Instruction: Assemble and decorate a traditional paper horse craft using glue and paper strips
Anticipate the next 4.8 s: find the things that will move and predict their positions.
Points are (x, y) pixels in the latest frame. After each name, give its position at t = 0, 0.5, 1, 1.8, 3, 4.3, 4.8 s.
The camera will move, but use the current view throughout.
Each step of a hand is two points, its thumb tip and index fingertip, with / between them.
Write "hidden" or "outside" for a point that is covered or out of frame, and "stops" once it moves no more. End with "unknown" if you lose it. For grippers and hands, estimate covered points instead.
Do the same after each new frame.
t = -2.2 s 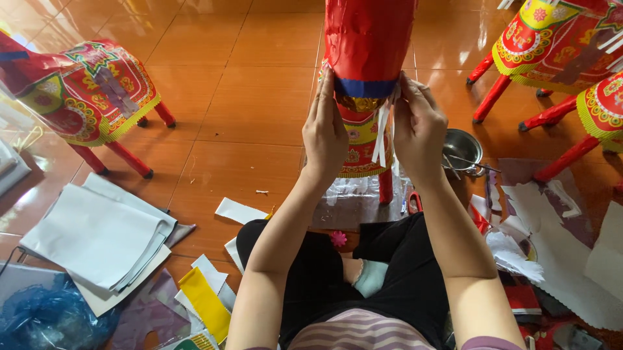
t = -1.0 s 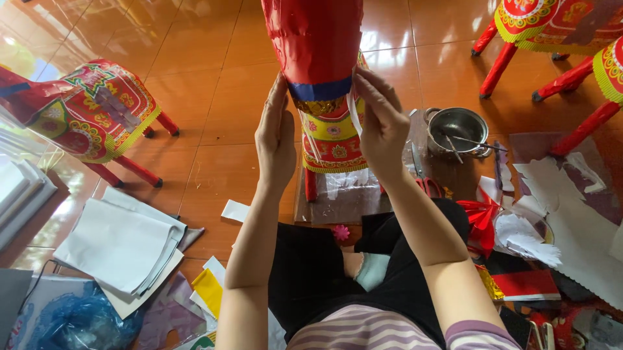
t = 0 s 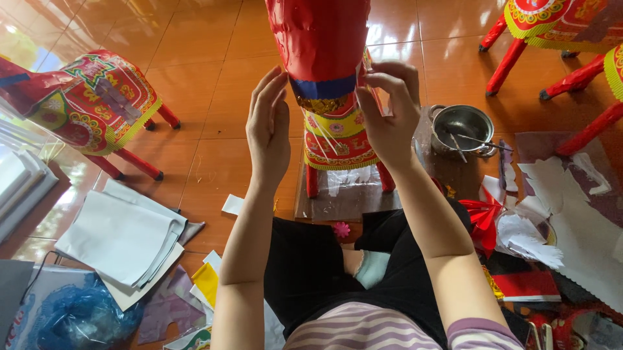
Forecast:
small round foil-paper ornament: hidden hidden hidden hidden outside (396, 202) (432, 132)
left hand: (281, 102)/(284, 77) (281, 140)/(286, 126) (337, 229)/(340, 227) (336, 224)/(338, 224) (336, 228)/(337, 223) (348, 222)/(346, 215) (335, 227)/(337, 219)
right hand: (362, 83)/(364, 78) (421, 120)/(425, 115) (538, 308)/(545, 307) outside (599, 348)/outside (396, 203)/(396, 196) (436, 130)/(438, 125)

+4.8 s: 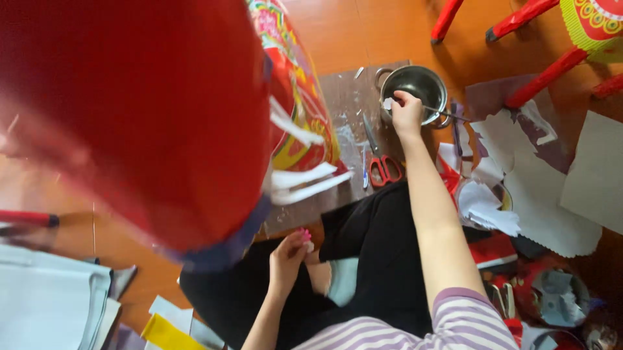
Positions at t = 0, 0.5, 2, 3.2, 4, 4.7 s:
small round foil-paper ornament: (388, 103) (387, 101) (320, 247) (340, 170) (298, 172) (291, 162)
small round foil-paper ornament: (309, 247) (311, 239) (316, 239) (153, 196) (149, 152) (151, 151)
left hand: (306, 245)/(307, 234) (306, 241)/(307, 232) (316, 247)/(316, 233) (163, 209)/(136, 203) (160, 182)/(146, 166) (202, 198)/(158, 174)
right hand: (392, 101)/(394, 93) (390, 100)/(385, 99) (328, 254)/(320, 255) (341, 187)/(329, 171) (313, 185)/(297, 152) (302, 193)/(292, 164)

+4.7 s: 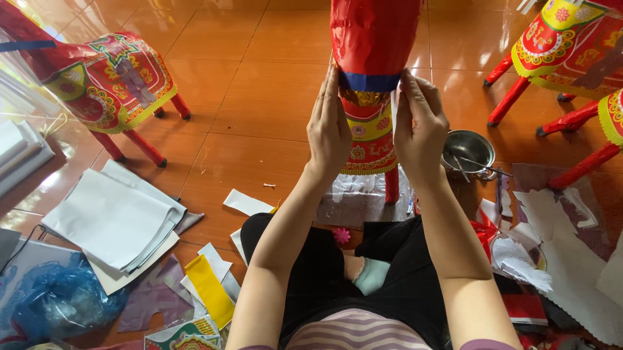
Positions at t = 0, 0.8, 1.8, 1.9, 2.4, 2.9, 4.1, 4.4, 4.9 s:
stack of black-and-white paper eye cutouts: hidden hidden outside outside outside outside outside (488, 288) (417, 256)
left hand: (336, 102)/(334, 71) (336, 102)/(332, 71) (310, 221)/(311, 219) (314, 223)/(316, 220) (316, 218)/(317, 218) (315, 220)/(318, 220) (330, 229)/(332, 228) (393, 256)/(398, 255) (414, 266)/(414, 264)
right hand: (402, 92)/(406, 68) (399, 74)/(405, 69) (538, 309)/(528, 318) (574, 348)/outside outside outside outside (484, 292)/(490, 288) (417, 269)/(417, 259)

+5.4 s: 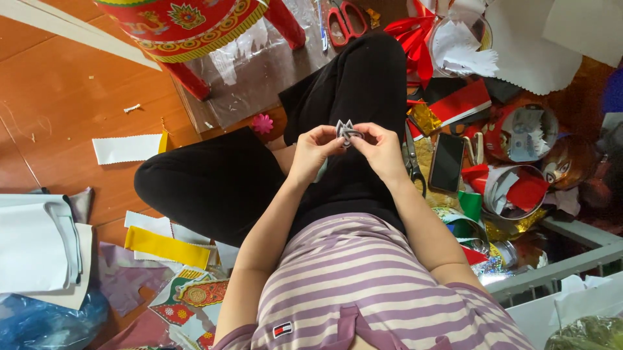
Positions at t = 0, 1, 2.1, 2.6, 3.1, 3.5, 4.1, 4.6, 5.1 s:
stack of black-and-white paper eye cutouts: (347, 131) (345, 128) (354, 126) (347, 122) (339, 119) (337, 120) (317, 130) (308, 128) (312, 125)
single teardrop paper eye cutout: hidden hidden (323, 120) (125, 176) (111, 220) (133, 198) stops
left hand: (348, 138)/(343, 131) (339, 133)/(336, 126) (320, 128)/(317, 122) (125, 183)/(119, 184) (101, 231)/(94, 231) (118, 238)/(98, 235) (155, 181)/(150, 180) (310, 136)/(305, 126) (311, 131)/(302, 122)
right hand: (349, 138)/(349, 127) (349, 135)/(349, 126) (356, 130)/(358, 120) (354, 124)/(357, 114) (347, 116)/(347, 109) (345, 117)/(345, 110) (326, 128)/(326, 118) (314, 131)/(315, 120) (318, 131)/(318, 117)

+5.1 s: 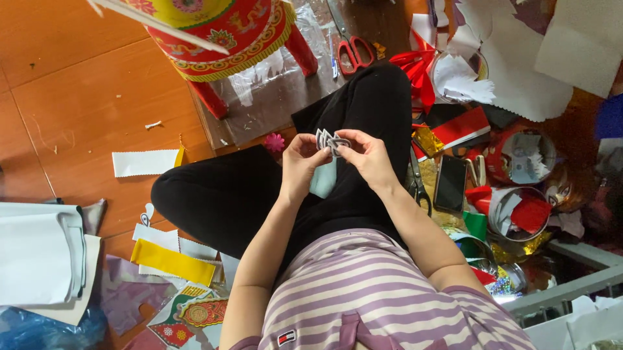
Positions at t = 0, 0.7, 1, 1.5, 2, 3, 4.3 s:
left hand: (330, 148)/(321, 140) (332, 144)/(324, 137) (332, 145)/(321, 136) (324, 145)/(318, 135) (334, 146)/(321, 135) (321, 147)/(310, 133) (328, 151)/(328, 146)
right hand: (336, 148)/(337, 135) (339, 147)/(341, 139) (338, 148)/(341, 141) (342, 144)/(347, 135) (338, 144)/(340, 135) (338, 134)/(342, 128) (332, 149)/(337, 139)

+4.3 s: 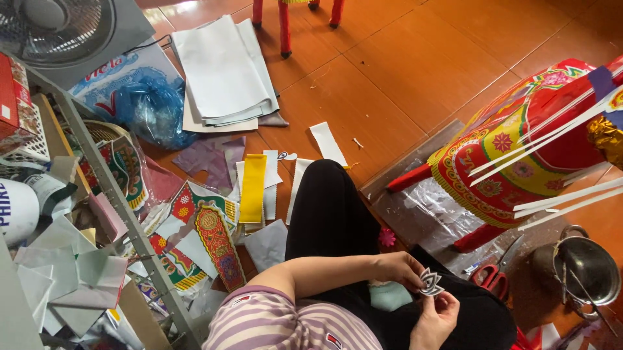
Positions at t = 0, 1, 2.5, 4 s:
stack of black-and-white paper eye cutouts: (430, 283) (432, 284) outside hidden
black-and-white paper eye cutout: hidden hidden (403, 262) (411, 277)
left hand: (426, 287)/(428, 284) (424, 287)/(432, 285) (401, 265)/(402, 259) (412, 279)/(418, 262)
right hand: (428, 289)/(440, 291) (430, 289)/(439, 285) outside outside

